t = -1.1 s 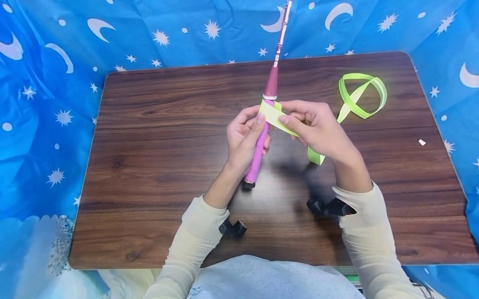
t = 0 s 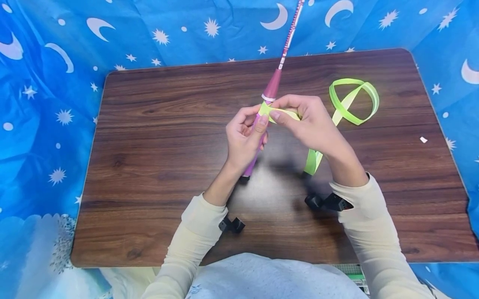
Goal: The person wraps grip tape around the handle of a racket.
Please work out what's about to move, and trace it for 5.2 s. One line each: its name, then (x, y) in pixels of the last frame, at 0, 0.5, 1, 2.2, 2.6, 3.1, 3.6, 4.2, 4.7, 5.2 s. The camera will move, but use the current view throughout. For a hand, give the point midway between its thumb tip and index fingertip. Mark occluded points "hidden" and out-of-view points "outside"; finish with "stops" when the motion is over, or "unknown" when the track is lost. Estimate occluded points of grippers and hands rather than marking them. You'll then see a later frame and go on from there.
pink badminton racket: (271, 90) (270, 90) (274, 93) (266, 91) (271, 92) (275, 100) (278, 97) (273, 93) (267, 92) (265, 93)
neon green grip tape: (336, 119) (334, 119) (335, 122) (307, 141) (319, 152) (322, 151) (324, 150) (316, 137) (330, 102) (329, 107)
right hand: (273, 114) (277, 115) (278, 115) (280, 107) (278, 114) (283, 120) (286, 117) (278, 111) (272, 110) (271, 111)

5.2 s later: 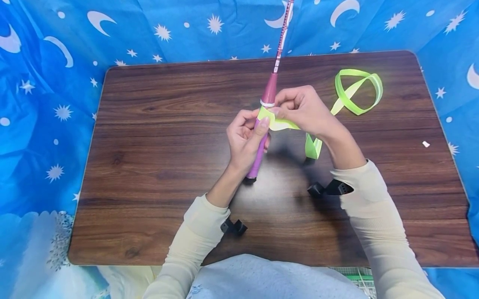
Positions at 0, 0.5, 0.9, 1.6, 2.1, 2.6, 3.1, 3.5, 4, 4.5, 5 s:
pink badminton racket: (269, 94) (264, 91) (267, 93) (270, 91) (267, 92) (272, 97) (272, 100) (273, 102) (276, 103) (269, 97) (273, 103)
neon green grip tape: (335, 110) (340, 105) (341, 108) (344, 107) (342, 108) (342, 108) (342, 110) (342, 110) (340, 113) stops
left hand: (269, 118) (266, 117) (266, 120) (268, 119) (267, 119) (269, 122) (265, 121) (268, 125) (272, 126) (269, 123) (272, 128)
right hand: (275, 112) (280, 115) (280, 113) (280, 115) (281, 116) (278, 116) (274, 113) (272, 116) (272, 115) (283, 129) (278, 124)

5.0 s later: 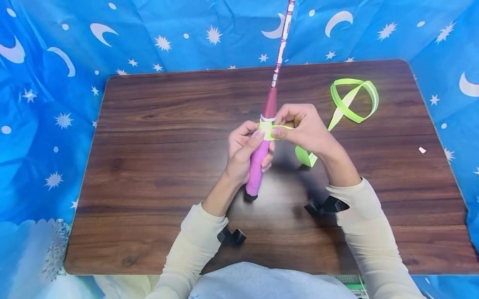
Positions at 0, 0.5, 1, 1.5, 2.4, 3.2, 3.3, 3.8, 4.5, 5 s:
pink badminton racket: (269, 109) (272, 114) (281, 97) (269, 94) (268, 93) (278, 98) (277, 96) (277, 88) (270, 87) (270, 87)
neon green grip tape: (335, 120) (330, 118) (332, 115) (332, 114) (327, 111) (325, 111) (327, 109) (328, 110) (336, 109) (341, 104)
left hand: (269, 134) (272, 136) (271, 123) (265, 121) (264, 120) (275, 124) (274, 122) (270, 117) (265, 118) (265, 119)
right hand: (275, 129) (269, 134) (276, 117) (274, 120) (274, 122) (272, 124) (273, 120) (270, 112) (283, 126) (288, 127)

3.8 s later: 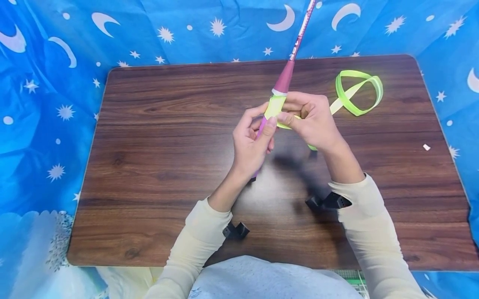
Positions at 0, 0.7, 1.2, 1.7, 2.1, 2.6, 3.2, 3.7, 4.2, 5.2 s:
pink badminton racket: (283, 82) (276, 81) (276, 82) (284, 89) (278, 81) (278, 82) (280, 77) (279, 82) (277, 90) (279, 97)
neon green grip tape: (335, 105) (343, 105) (349, 100) (342, 109) (331, 109) (332, 107) (333, 106) (323, 135) (322, 136) (318, 133)
right hand: (276, 107) (288, 122) (294, 123) (290, 125) (277, 107) (278, 108) (272, 101) (288, 96) (279, 87) (282, 98)

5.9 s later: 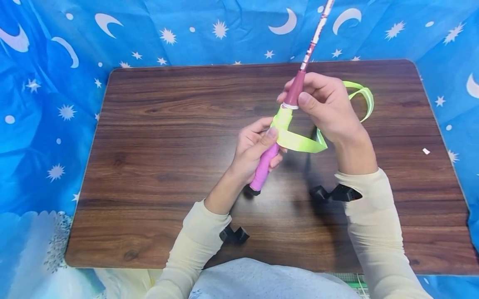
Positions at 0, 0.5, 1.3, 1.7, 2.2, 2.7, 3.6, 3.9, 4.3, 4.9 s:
pink badminton racket: (293, 95) (288, 94) (283, 98) (285, 101) (284, 101) (277, 95) (270, 90) (269, 89) (282, 95) (280, 96)
neon green grip tape: (321, 141) (320, 143) (319, 138) (319, 144) (319, 145) (322, 145) (306, 141) (290, 139) (319, 147) (317, 148)
left hand: (283, 128) (281, 125) (279, 124) (279, 130) (280, 126) (278, 118) (272, 115) (273, 116) (280, 121) (280, 124)
right hand: (294, 93) (289, 94) (288, 110) (283, 112) (285, 107) (279, 102) (278, 107) (277, 107) (284, 101) (279, 97)

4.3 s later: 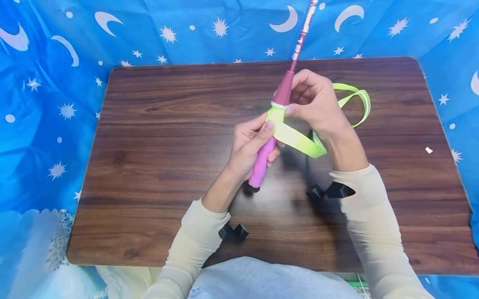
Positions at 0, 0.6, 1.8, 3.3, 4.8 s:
pink badminton racket: (282, 94) (279, 95) (267, 93) (284, 83) (274, 82)
neon green grip tape: (319, 146) (317, 148) (335, 109) (337, 109) (331, 115)
left hand: (280, 120) (280, 123) (270, 118) (277, 111) (272, 117)
right hand: (284, 100) (278, 96) (288, 132) (279, 106) (276, 109)

